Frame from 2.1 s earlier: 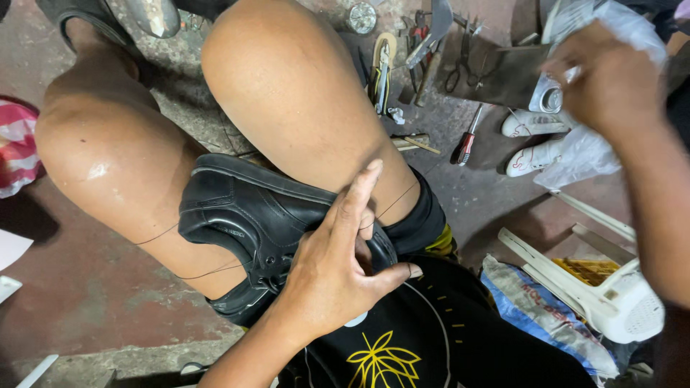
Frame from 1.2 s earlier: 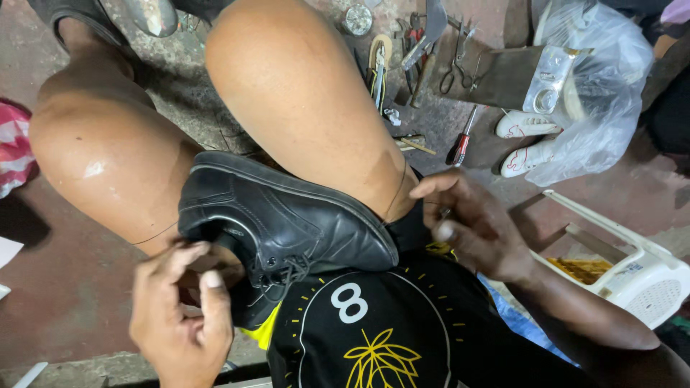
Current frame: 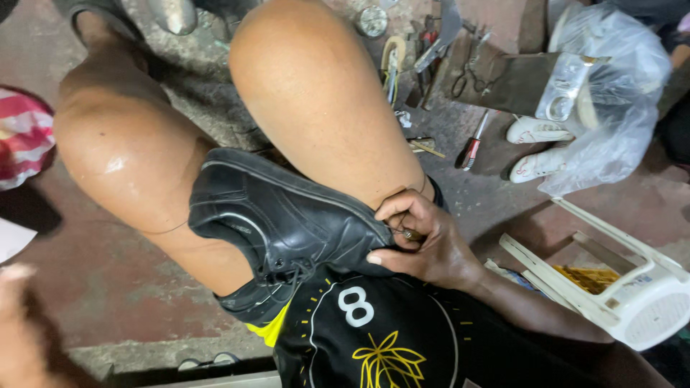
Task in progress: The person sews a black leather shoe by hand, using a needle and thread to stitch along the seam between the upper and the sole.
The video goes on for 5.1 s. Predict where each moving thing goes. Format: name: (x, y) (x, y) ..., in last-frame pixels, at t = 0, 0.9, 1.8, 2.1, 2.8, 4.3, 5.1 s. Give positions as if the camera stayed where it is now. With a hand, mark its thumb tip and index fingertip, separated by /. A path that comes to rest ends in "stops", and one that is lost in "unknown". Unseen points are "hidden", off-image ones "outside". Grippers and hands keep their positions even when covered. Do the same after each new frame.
black leather shoe: (289, 224) (296, 222) (295, 217) (290, 213) (292, 221) (291, 217) (294, 210)
wooden-handled stitching awl: (408, 233) (414, 237) (428, 217) (394, 229) hidden (387, 226) (385, 230)
black sewing thread: (167, 230) (160, 229) (168, 226) (168, 232) (168, 227) (172, 222) (177, 212)
left hand: (94, 300)/(77, 307) (261, 259)/(256, 250) (269, 276)/(282, 247) (270, 270)/(271, 255) (290, 296)/(296, 248) (333, 292)/(328, 253) (332, 288)/(326, 254)
right hand: (375, 260)/(381, 221) (397, 273)/(390, 204) (413, 229)/(428, 241) (370, 232)/(393, 239) (437, 227)/(418, 209) (421, 234)/(394, 222) (397, 235)/(398, 223)

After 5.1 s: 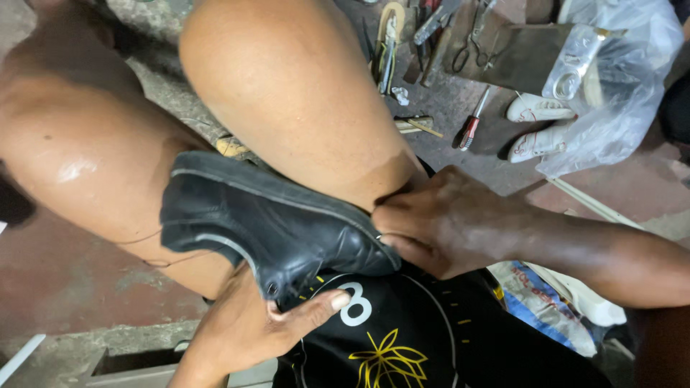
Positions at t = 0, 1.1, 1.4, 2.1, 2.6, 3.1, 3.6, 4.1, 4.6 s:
black leather shoe: (280, 224) (273, 239) (269, 241) (269, 225) (280, 228) (286, 235) (278, 229) (283, 223) (261, 244)
wooden-handled stitching awl: (383, 238) (419, 255) (419, 255) (385, 246) (368, 249) (371, 254) (372, 247) (392, 233) hidden
black sewing thread: (140, 239) (109, 284) (139, 260) (120, 253) (148, 251) (155, 250) (154, 250) (152, 251) (390, 231)
left hand: (327, 306)/(319, 266) (194, 345)/(203, 342) (256, 294)/(262, 278) (276, 265)/(284, 230) (295, 257)/(294, 233) (298, 257)/(296, 233) (296, 254)/(297, 223) (276, 253)/(287, 212) (218, 286)/(207, 273)
right hand: (396, 243)/(397, 231) (317, 342)/(274, 341) (292, 356)/(261, 351) (394, 262)/(380, 253) (386, 267)/(378, 252) (391, 269)/(385, 259) (392, 260)/(377, 245) (379, 262)/(421, 231) (420, 238)/(470, 205)

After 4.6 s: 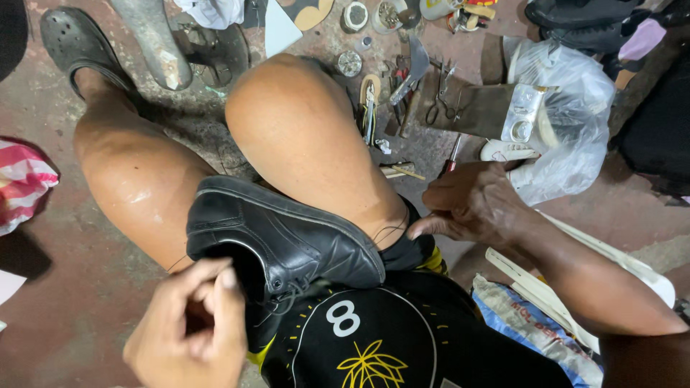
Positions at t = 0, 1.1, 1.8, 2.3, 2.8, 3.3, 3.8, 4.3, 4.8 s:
black leather shoe: (286, 239) (260, 230) (271, 244) (264, 236) (286, 241) (297, 243) (280, 244) (289, 241) (288, 233)
wooden-handled stitching awl: hidden (434, 225) hidden hidden (399, 250) (392, 249) (386, 245) (393, 241) (381, 235)
black sewing thread: (388, 230) (198, 286) (388, 217) (385, 218) (180, 265) (177, 273) (171, 271) (126, 222) (128, 224)
left hand: (252, 273)/(244, 262) (366, 247)/(377, 202) (398, 288)/(370, 187) (395, 271)/(370, 179) (238, 304)/(221, 282) (222, 294)/(230, 285) (68, 296)/(50, 313) (269, 275)/(267, 255) (249, 268)/(247, 270)
right hand: (414, 237)/(452, 208) (418, 250)/(423, 245) (496, 140)/(499, 130) (422, 244)/(411, 221) (382, 282)/(375, 234) (362, 277)/(362, 236) (357, 274)/(363, 237) (364, 272)/(365, 232) (391, 280)/(373, 210)

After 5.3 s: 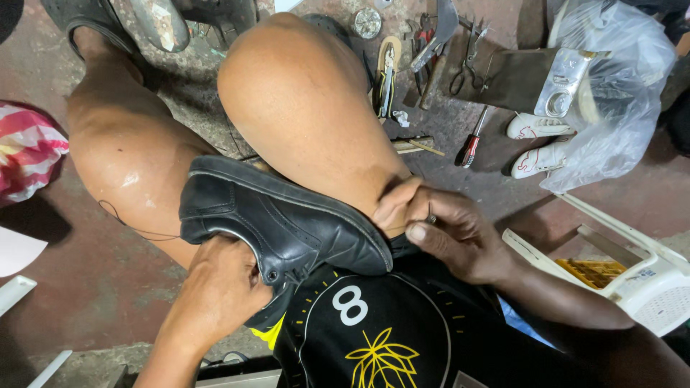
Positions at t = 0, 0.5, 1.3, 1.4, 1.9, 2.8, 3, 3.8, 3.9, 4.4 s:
black leather shoe: (282, 221) (283, 221) (287, 222) (286, 221) (287, 222) (283, 223) (286, 220) (288, 239) (293, 239) (288, 241)
wooden-handled stitching awl: (427, 219) (407, 225) (382, 233) (382, 230) (380, 224) (372, 231) (376, 233) (392, 239) (393, 240) (375, 251)
black sewing thread: (124, 222) (136, 219) (168, 228) (167, 227) (164, 229) (169, 221) (173, 218) (160, 253) (165, 255) hidden
left hand: (260, 279)/(267, 253) (272, 278)/(275, 241) (305, 287)/(302, 249) (308, 288)/(306, 248) (321, 293)/(317, 248) (346, 278)/(342, 256) (349, 273)/(344, 248) (235, 297)/(217, 287) (228, 304)/(214, 302) (261, 269)/(264, 267)
right hand: (406, 232)/(414, 240) (368, 219)/(382, 234) (413, 242)/(387, 225) (415, 241)/(389, 225) (422, 260)/(386, 220) (403, 240)/(386, 229) (390, 239)/(379, 225) (393, 249)/(380, 240) (398, 252)/(377, 239) (390, 256)/(374, 248)

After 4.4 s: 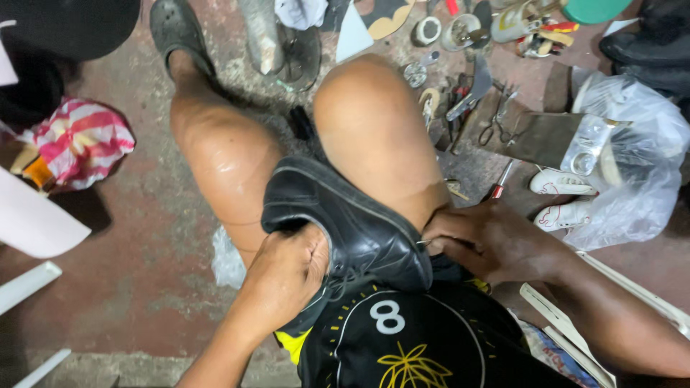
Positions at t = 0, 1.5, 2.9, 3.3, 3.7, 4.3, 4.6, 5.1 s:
black leather shoe: (347, 226) (335, 225) (339, 197) (338, 191) (338, 195) (338, 195) (346, 189) (336, 210)
wooden-handled stitching awl: (427, 242) (430, 230) hidden hidden (464, 227) (451, 231) stops
black sewing thread: hidden (232, 212) (451, 213) (446, 225) (441, 224) (213, 215) (437, 212) (446, 208)
left hand: (321, 247)/(322, 247) (339, 251)/(341, 225) (431, 224)/(427, 214) (423, 232)/(434, 202) (444, 244)/(441, 168) (449, 244)/(436, 155) (457, 235)/(447, 152) (310, 246)/(305, 220)
right hand: (441, 249)/(427, 239) (439, 237)/(434, 213) (456, 257)/(473, 238) (463, 236)/(466, 232) (438, 247)/(440, 236) (627, 118)/(632, 109) (465, 223)/(457, 203) (424, 257)/(418, 216)

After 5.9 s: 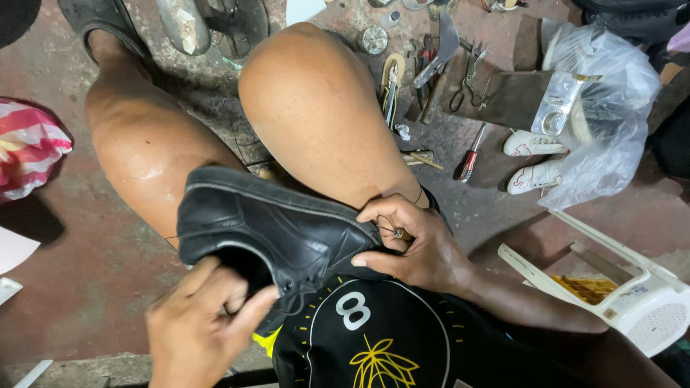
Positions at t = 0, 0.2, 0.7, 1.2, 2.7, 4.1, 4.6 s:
wooden-handled stitching awl: (397, 232) (399, 230) (398, 228) (427, 237) (463, 196) (368, 230) (375, 230)
black sewing thread: (415, 194) (417, 197) (173, 233) (162, 231) (390, 193) (173, 246) (206, 252)
left hand: (257, 294)/(221, 308) (60, 289)/(48, 285) (265, 274)/(259, 252) (256, 266)/(249, 272) (304, 287)/(283, 250) (312, 271)/(312, 250) (326, 284)/(324, 258)
right hand: (359, 258)/(364, 217) (359, 254)/(366, 217) (360, 253)/(366, 215) (410, 271)/(389, 194) (431, 184)/(416, 179) (394, 240)/(370, 232) (396, 259)/(380, 233)

